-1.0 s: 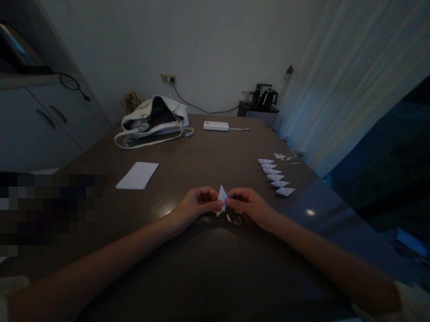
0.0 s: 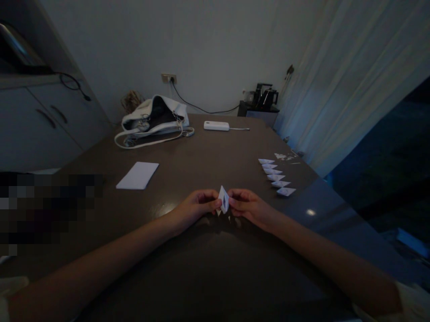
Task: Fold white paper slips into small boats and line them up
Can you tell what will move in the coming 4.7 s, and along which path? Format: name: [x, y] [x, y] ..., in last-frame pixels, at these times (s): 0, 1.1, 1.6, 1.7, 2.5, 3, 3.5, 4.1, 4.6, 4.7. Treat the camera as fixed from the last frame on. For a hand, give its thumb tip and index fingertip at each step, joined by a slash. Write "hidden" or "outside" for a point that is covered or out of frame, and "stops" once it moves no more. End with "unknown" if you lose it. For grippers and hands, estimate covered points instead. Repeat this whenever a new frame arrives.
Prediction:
white paper boat: [224, 199] [224, 202] [226, 208] [226, 208] [226, 209] [224, 208] [221, 202] [225, 198] stops
left hand: [225, 203]/[223, 206] [223, 207]/[225, 203] [225, 212]/[227, 210] [225, 212]/[227, 212] [223, 210]/[228, 214] [222, 210]/[226, 211] [219, 204]/[220, 201] [220, 201]/[224, 193] [218, 196]/[219, 195] [217, 195]/[218, 194]
right hand: [226, 201]/[225, 205] [225, 205]/[221, 203] [223, 211]/[219, 201] [223, 212]/[219, 200] [222, 211]/[228, 204] [222, 211]/[229, 206] [224, 201]/[224, 202] [225, 205]/[226, 202] [230, 194]/[231, 194] [231, 195]/[232, 195]

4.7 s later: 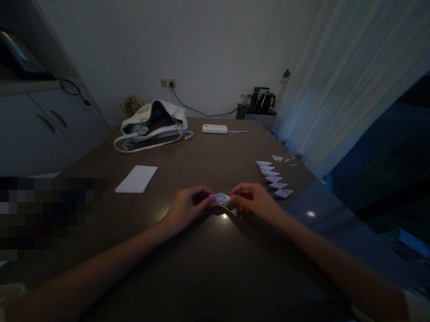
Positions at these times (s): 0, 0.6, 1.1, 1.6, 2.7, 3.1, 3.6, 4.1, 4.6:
white paper boat: [221, 199] [222, 197] [226, 190] [249, 159] stops
left hand: [215, 198]/[216, 197] [216, 199]/[216, 198] [213, 194]/[215, 196] [214, 193]/[215, 199] [213, 193]/[215, 198] [213, 194]/[214, 198] [212, 192]/[213, 197] [165, 176]/[150, 169] [151, 176]/[142, 176]
right hand: [229, 198]/[230, 198] [231, 195]/[230, 196] [238, 187]/[236, 188] [260, 159]/[260, 157] [255, 160]/[254, 158] [254, 161]/[250, 160] [253, 159]/[248, 157] [223, 213]/[211, 207] [222, 214]/[209, 207]

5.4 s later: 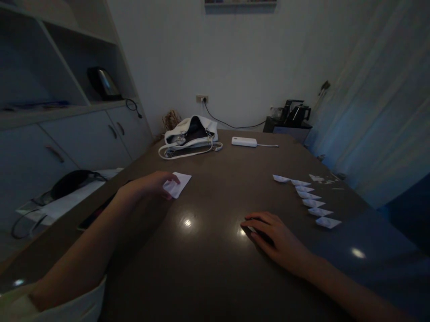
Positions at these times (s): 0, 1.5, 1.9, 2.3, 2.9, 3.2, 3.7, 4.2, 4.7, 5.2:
white paper slip: [177, 183] [175, 182] [175, 183] [176, 183] [176, 183] [175, 183] [175, 183] [187, 166] [239, 234] [248, 221]
left hand: [168, 197]/[178, 184] [171, 189]/[175, 187] [171, 185]/[172, 186] [170, 194]/[172, 191] [173, 194]/[177, 189] [178, 197]/[179, 188] [177, 191]/[179, 189] [186, 164]/[187, 164] [244, 228]/[249, 224] [237, 215]/[235, 213]
right hand: [254, 233]/[240, 226] [254, 233]/[242, 226] [254, 234]/[242, 226] [254, 234]/[241, 226] [254, 233]/[241, 226] [254, 233]/[241, 226] [254, 233]/[241, 225] [253, 233]/[242, 222] [251, 243]/[252, 247] [255, 220]/[257, 228]

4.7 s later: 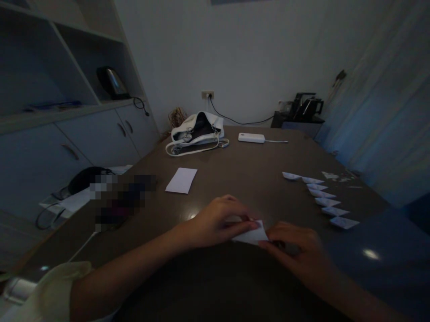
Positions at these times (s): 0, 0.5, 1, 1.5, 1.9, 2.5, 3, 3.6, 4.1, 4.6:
white paper slip: [250, 233] [257, 219] [258, 232] [262, 235] [262, 235] [263, 234] [260, 237] stops
left hand: [254, 226]/[260, 222] [246, 212]/[244, 211] [241, 218]/[247, 222] [249, 246]/[251, 238] [247, 245]/[251, 241] [248, 244]/[252, 242] [251, 229]/[255, 233] [249, 231]/[261, 225] [240, 228]/[241, 228] [247, 241]/[249, 239]
right hand: [261, 242]/[262, 246] [265, 218]/[267, 226] [276, 224]/[268, 224] [282, 233]/[270, 233] [281, 241]/[271, 236] [280, 241]/[268, 235] [275, 239]/[256, 227] [286, 240]/[272, 235] [279, 238]/[271, 234] [264, 258]/[259, 224]

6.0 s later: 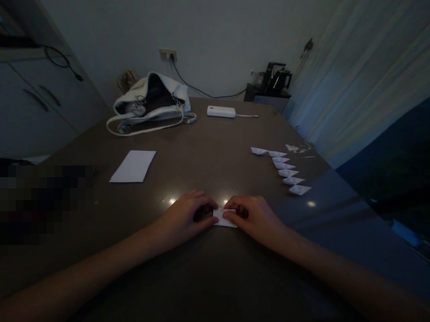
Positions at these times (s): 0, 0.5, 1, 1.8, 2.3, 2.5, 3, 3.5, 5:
white paper slip: [224, 218] [224, 217] [225, 217] [226, 216] [224, 211] [225, 212] [227, 220] [229, 223] [231, 212]
left hand: [216, 219]/[218, 210] [218, 215]/[220, 207] [220, 213]/[219, 206] [218, 221]/[217, 209] [222, 209]/[230, 207] [222, 209]/[232, 210] [223, 217]/[222, 231] [225, 218]/[223, 231] [226, 213]/[218, 216]
right hand: [225, 215]/[223, 214] [229, 213]/[227, 215] [231, 211]/[229, 214] [232, 211]/[233, 214] [232, 210]/[231, 209] [230, 211]/[227, 207] [227, 212]/[229, 214] [226, 216]/[231, 218] [233, 203]/[237, 213]

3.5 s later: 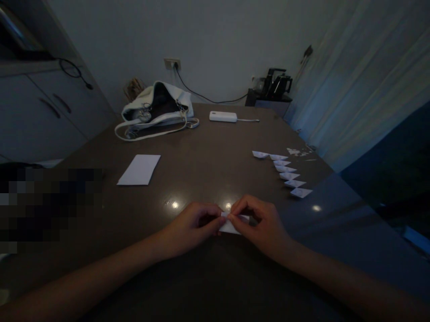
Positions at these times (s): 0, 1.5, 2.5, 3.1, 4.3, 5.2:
white paper slip: [231, 224] [233, 213] [224, 218] [229, 228] [248, 202] [229, 220]
left hand: [227, 219]/[225, 232] [229, 214]/[221, 218] [220, 206]/[214, 210] [228, 221]/[221, 238] [224, 221]/[220, 236] [221, 220]/[215, 233]
right hand: [229, 217]/[233, 219] [236, 205]/[239, 214] [230, 216]/[236, 224] [229, 212]/[234, 222] [248, 187]/[253, 200] [247, 189]/[250, 197]

